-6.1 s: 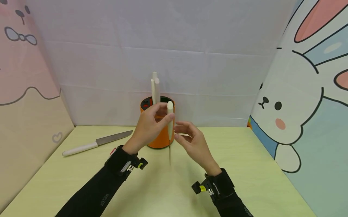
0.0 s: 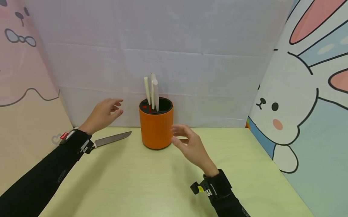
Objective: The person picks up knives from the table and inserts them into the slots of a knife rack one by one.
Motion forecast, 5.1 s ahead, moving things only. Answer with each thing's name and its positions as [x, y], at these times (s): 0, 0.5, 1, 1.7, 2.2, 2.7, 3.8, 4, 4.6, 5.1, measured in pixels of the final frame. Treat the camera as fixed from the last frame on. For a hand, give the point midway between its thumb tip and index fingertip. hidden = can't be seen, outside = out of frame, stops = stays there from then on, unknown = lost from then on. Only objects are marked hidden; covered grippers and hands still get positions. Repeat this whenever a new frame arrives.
broad knife with white handle: [97, 143] [97, 143] [97, 143] [97, 143] [97, 144] [97, 145] [101, 154] [103, 156] [110, 159] [118, 159]
left hand: [122, 107] [112, 125] [100, 138] [91, 148] [89, 149] [88, 150] [92, 160] [94, 162] [101, 164] [109, 162]
right hand: [171, 133] [171, 137] [172, 149] [173, 155] stops

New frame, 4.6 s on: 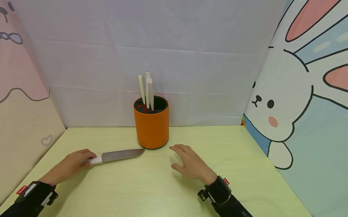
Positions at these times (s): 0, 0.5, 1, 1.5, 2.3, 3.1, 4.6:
broad knife with white handle: [104, 158] [113, 158] [122, 156] [134, 157] [154, 157] [166, 161] [166, 163]
left hand: [94, 163] [103, 162] [112, 160] [125, 162] [144, 162] [157, 164] [154, 151]

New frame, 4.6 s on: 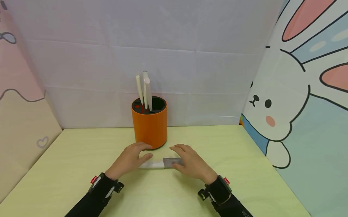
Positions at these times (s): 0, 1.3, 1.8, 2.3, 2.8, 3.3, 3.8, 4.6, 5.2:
broad knife with white handle: [165, 163] [165, 163] [165, 167] [165, 167] [172, 160] [172, 152] [175, 149] [169, 144] [166, 143]
left hand: [152, 153] [142, 146] [142, 146] [141, 146] [140, 145] [141, 145] [141, 146] [143, 147] [144, 148]
right hand: [171, 157] [153, 166] [152, 168] [153, 168] [160, 159] [164, 150] [165, 144] [165, 137] [165, 135]

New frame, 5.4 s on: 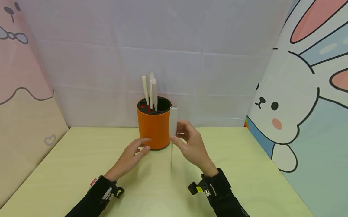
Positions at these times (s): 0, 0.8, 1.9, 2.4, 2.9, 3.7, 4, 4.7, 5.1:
broad knife with white handle: [172, 138] [172, 139] [173, 139] [173, 139] [173, 138] [173, 137] [173, 135] [158, 112] [152, 96]
left hand: [149, 144] [150, 142] [172, 115] [177, 114] [177, 116] [177, 116] [175, 111] [160, 79] [153, 56]

